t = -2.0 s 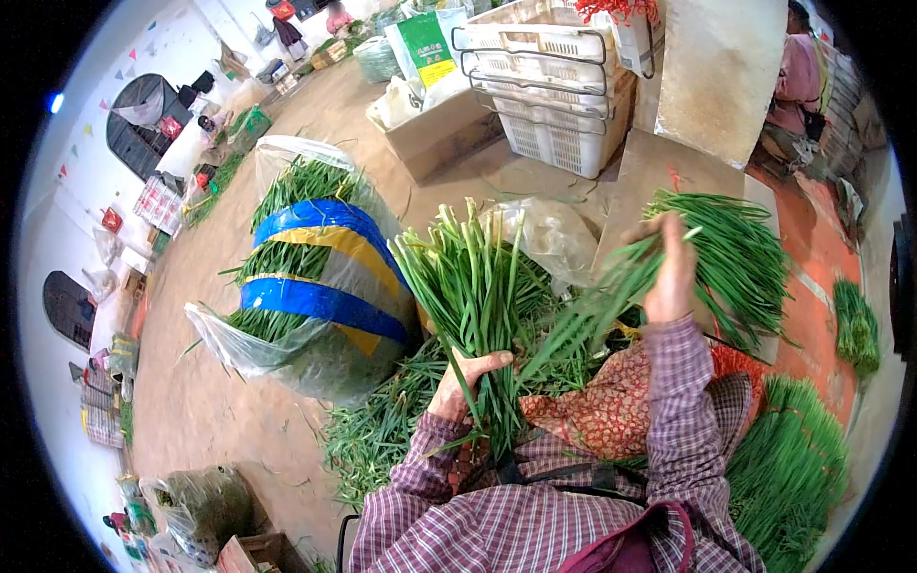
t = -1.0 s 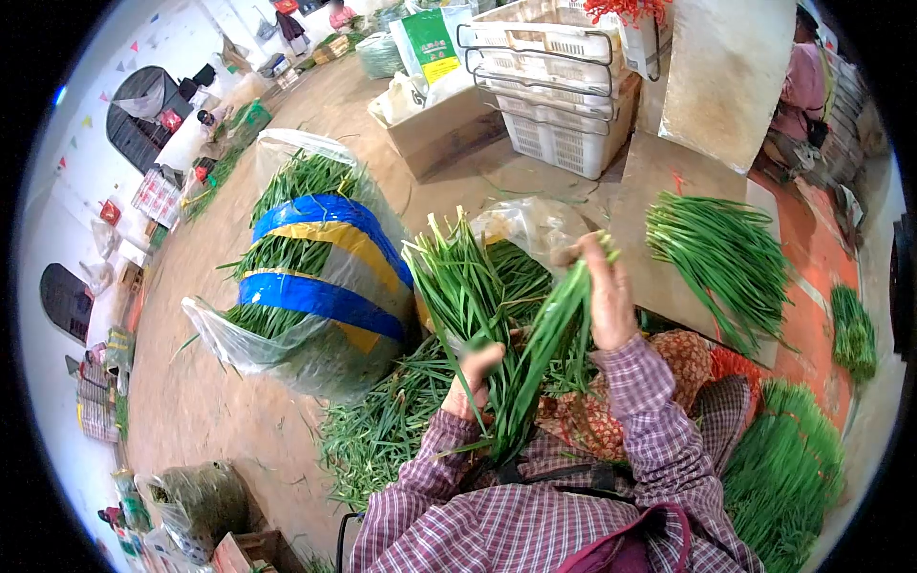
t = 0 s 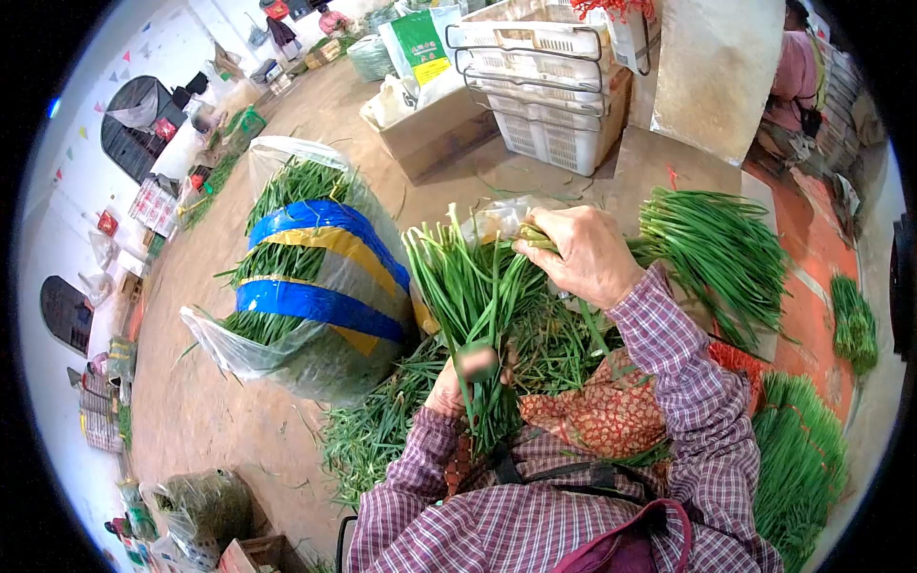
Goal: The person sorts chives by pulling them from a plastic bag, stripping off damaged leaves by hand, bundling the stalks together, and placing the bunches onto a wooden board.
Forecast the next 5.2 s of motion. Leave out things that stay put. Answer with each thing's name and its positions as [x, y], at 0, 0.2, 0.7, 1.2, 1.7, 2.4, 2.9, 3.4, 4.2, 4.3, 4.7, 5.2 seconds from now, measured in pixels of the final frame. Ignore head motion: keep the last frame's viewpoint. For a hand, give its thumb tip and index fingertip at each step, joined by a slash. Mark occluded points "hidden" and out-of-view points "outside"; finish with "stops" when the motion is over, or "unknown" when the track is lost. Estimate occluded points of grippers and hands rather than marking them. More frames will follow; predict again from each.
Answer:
loose bunch of untrimmed chives: [470, 308] [472, 311] [449, 316] [462, 314] [486, 319] [487, 318] [488, 326] [451, 320] [488, 298] [485, 296] [480, 301] [488, 307]
bunch of aligned green chives: [587, 269] [607, 259] [621, 273] [577, 316] [610, 307] [646, 334] [580, 315] [669, 286] [566, 329] [565, 331] [586, 323] [572, 316]
left hand: [485, 354]/[498, 348] [491, 354]/[503, 348] [476, 358]/[480, 347] [490, 365]/[496, 338] [478, 341]/[506, 327] [505, 345]/[506, 322] [510, 349]/[513, 324] [462, 329]/[474, 317] [521, 312]/[515, 298] [520, 310]/[514, 298] [501, 317]/[507, 297] [510, 332]/[517, 307]
right hand: [523, 254]/[536, 236] [545, 224]/[560, 212] [579, 228]/[592, 229] [555, 239]/[549, 249] [611, 242]/[602, 252] [645, 232]/[632, 231] [546, 239]/[543, 243] [739, 198]/[712, 191] [521, 273]/[522, 269] [524, 269]/[524, 267] [554, 254]/[554, 256] [523, 260]/[527, 249]

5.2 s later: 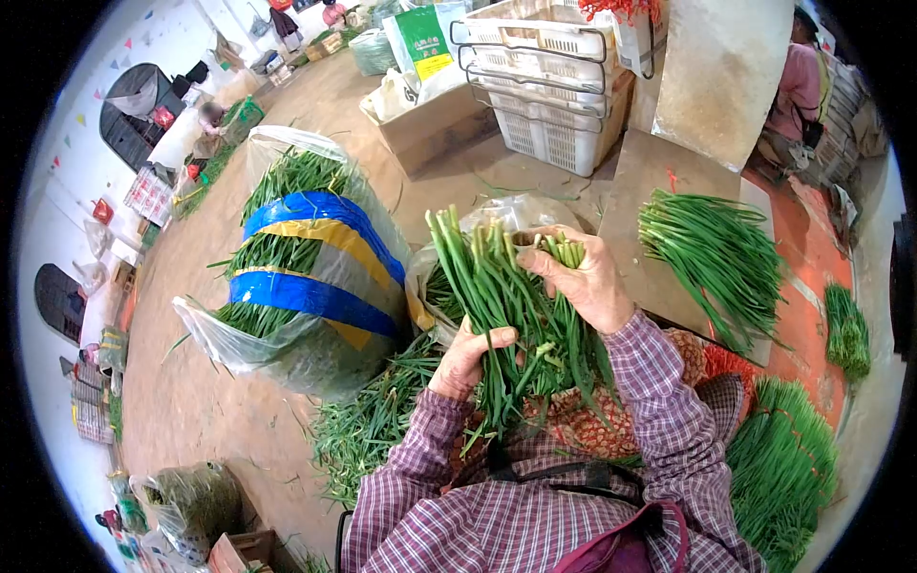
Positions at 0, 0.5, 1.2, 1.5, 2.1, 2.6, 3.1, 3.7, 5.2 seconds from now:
loose bunch of untrimmed chives: [487, 304] [476, 309] [478, 311] [483, 313] [477, 317] [486, 321] [458, 336] [467, 335] [460, 324]
bunch of aligned green chives: [573, 315] [587, 299] [552, 314] [561, 315] [565, 328] [580, 320] [623, 280] [601, 269] [522, 320]
left hand: [510, 330]/[516, 305] [486, 315]/[497, 301] [513, 330]/[507, 307] [481, 320]/[483, 308] [498, 323]/[484, 298] [505, 338]/[492, 306] [470, 352]/[458, 318] [479, 352]/[467, 319] [484, 336]/[472, 308]
right hand: [526, 257]/[529, 246] [612, 222]/[606, 220] [510, 250]/[521, 249] [537, 246]/[533, 248] [531, 280]/[539, 251] [538, 290]/[542, 269] [589, 223]/[596, 205] [538, 247]/[547, 239] [497, 270]/[499, 259]

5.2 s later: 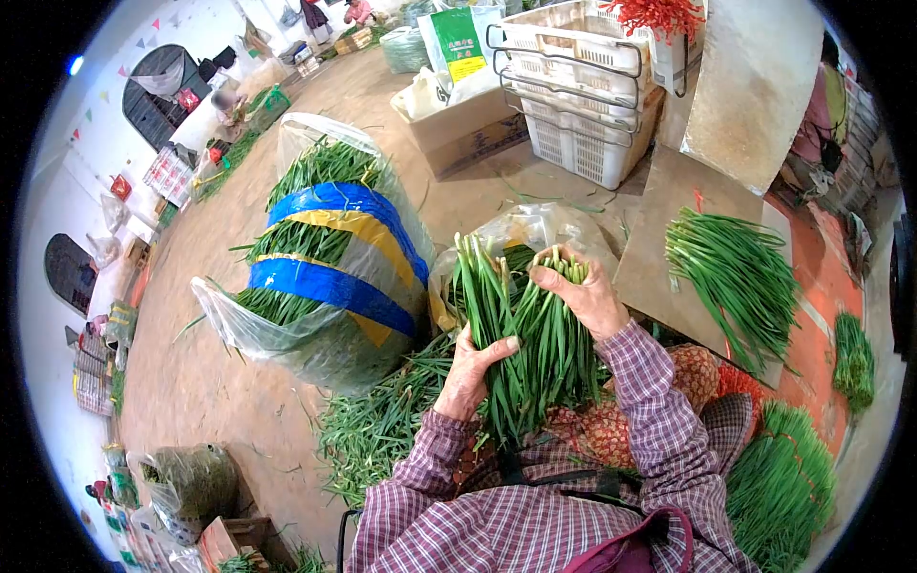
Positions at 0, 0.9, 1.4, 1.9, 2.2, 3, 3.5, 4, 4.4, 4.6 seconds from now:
loose bunch of untrimmed chives: [491, 327] [498, 323] [473, 310] [484, 317] [462, 295] [519, 314] hidden hidden hidden hidden
bunch of aligned green chives: [556, 327] [571, 332] [624, 306] [589, 316] [623, 300] [567, 340] [555, 343] [562, 348] [558, 384] [564, 395]
left hand: [515, 340]/[504, 312] [522, 336]/[520, 319] [495, 320]/[501, 313] [504, 326]/[508, 319] [480, 315]/[483, 311] [542, 360]/[537, 318] [453, 288]/[495, 284] [464, 352]/[443, 262] [543, 330]/[563, 309] [549, 346]/[566, 326]
right hand: [536, 275]/[536, 265] [527, 283]/[528, 275] [620, 230]/[616, 214] [580, 236]/[586, 236] [598, 234]/[613, 230] [531, 306]/[522, 285] [526, 317]/[531, 289] [541, 295]/[543, 280] [529, 316]/[534, 272] [531, 330]/[532, 266]

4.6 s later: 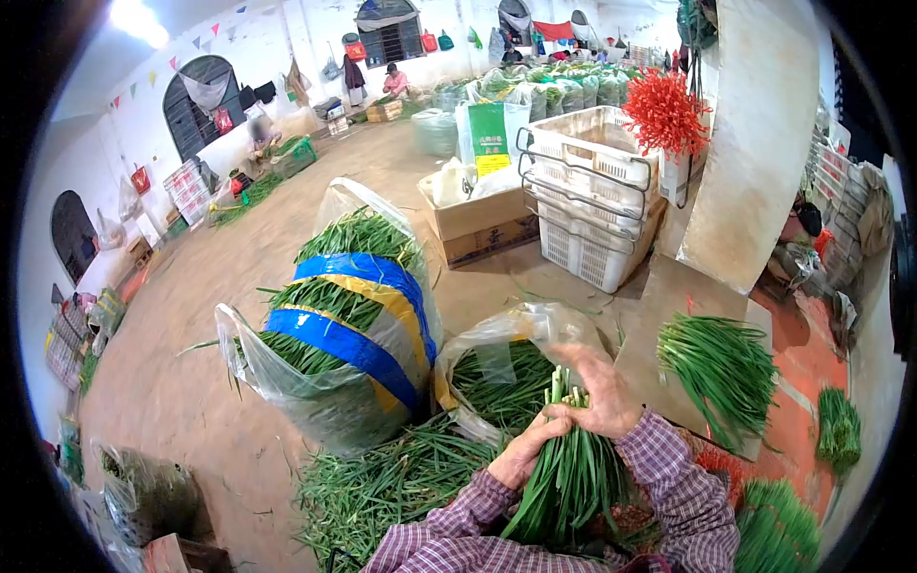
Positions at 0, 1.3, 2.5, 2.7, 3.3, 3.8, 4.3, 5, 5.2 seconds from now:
bunch of aligned green chives: [570, 458] [514, 355] [520, 382] [523, 385] [498, 382] [530, 403] [536, 407] [545, 417] [545, 424]
left hand: [559, 420]/[571, 406] [444, 301]/[443, 285] [517, 360]/[510, 338] [529, 370]/[524, 347] [482, 339]/[476, 321] [509, 346]/[509, 329] [510, 352]/[513, 336] [515, 362]/[521, 349] [525, 362]/[529, 350]
right hand: [550, 404]/[556, 354] [616, 368]/[611, 367] [590, 371]/[594, 368] [611, 374]/[614, 370] [647, 408]/[646, 392] [547, 393]/[549, 376] [553, 396]/[548, 382] [560, 401]/[558, 390] [567, 399]/[568, 387]

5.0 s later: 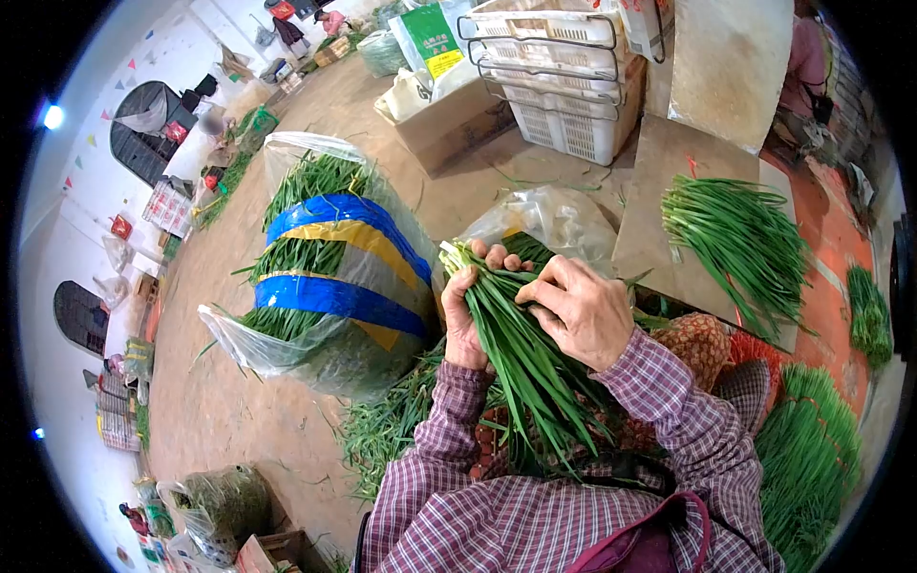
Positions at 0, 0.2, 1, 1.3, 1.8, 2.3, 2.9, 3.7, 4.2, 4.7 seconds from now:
bunch of aligned green chives: [519, 337] [524, 344] [559, 359] [545, 331] [584, 266] [619, 281] [756, 219] [743, 237] stops
left hand: [471, 273]/[480, 254] [487, 269]/[492, 253] [559, 307]/[555, 273] [528, 265]/[516, 242] [500, 203]/[521, 179] [509, 216]/[509, 193] [686, 225]/[685, 189] [545, 283]/[539, 267] [499, 325]/[497, 320] [490, 331]/[479, 322]
right hand: [540, 309]/[532, 298] [546, 307]/[542, 292] [565, 214]/[569, 206] [560, 286]/[578, 179] [565, 292]/[567, 241] [626, 286]/[593, 281] [768, 226]/[763, 167] [644, 249]/[637, 210] [519, 370]/[518, 361] [527, 373]/[521, 368]

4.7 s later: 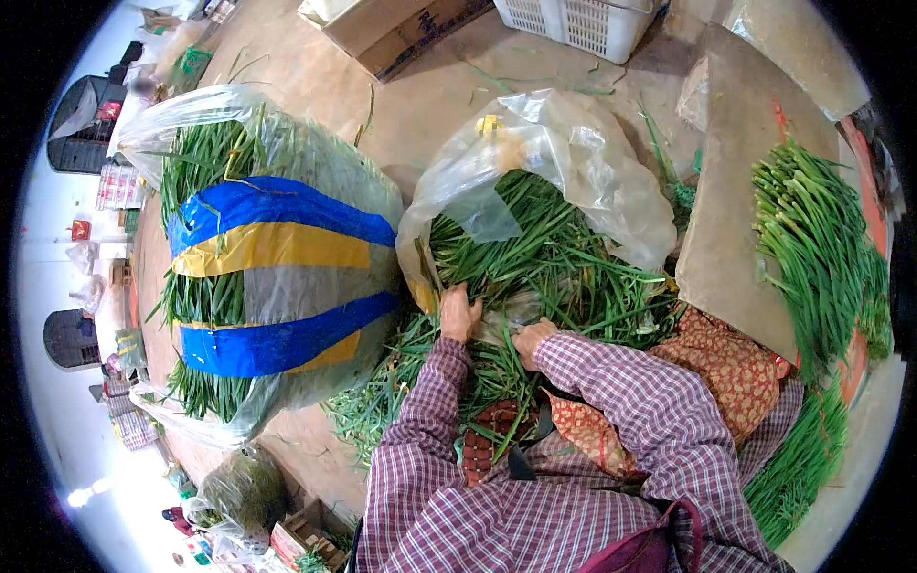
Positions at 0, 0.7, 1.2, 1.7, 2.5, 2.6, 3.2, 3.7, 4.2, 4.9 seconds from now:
handful of long leafy chives: [499, 258] [531, 243] [561, 231] [579, 260] [624, 280] [621, 281] [627, 280] [626, 273] [629, 270] [734, 439]
left hand: [478, 297]/[462, 282] [504, 278]/[485, 266] [530, 281]/[514, 268] [522, 270]/[522, 275] [549, 286]/[552, 284] [548, 281]/[549, 281] [537, 279]/[538, 280] [547, 287]/[544, 281] [548, 285]/[545, 283] [501, 268]/[483, 255]
right hand: [529, 359]/[520, 346] [523, 340]/[520, 318] [533, 244]/[543, 266] [554, 264]/[553, 267] [551, 274]/[578, 270] [551, 271]/[580, 269] [546, 274]/[575, 266] [545, 273]/[574, 268] [544, 275]/[573, 270] [606, 339]/[603, 327]

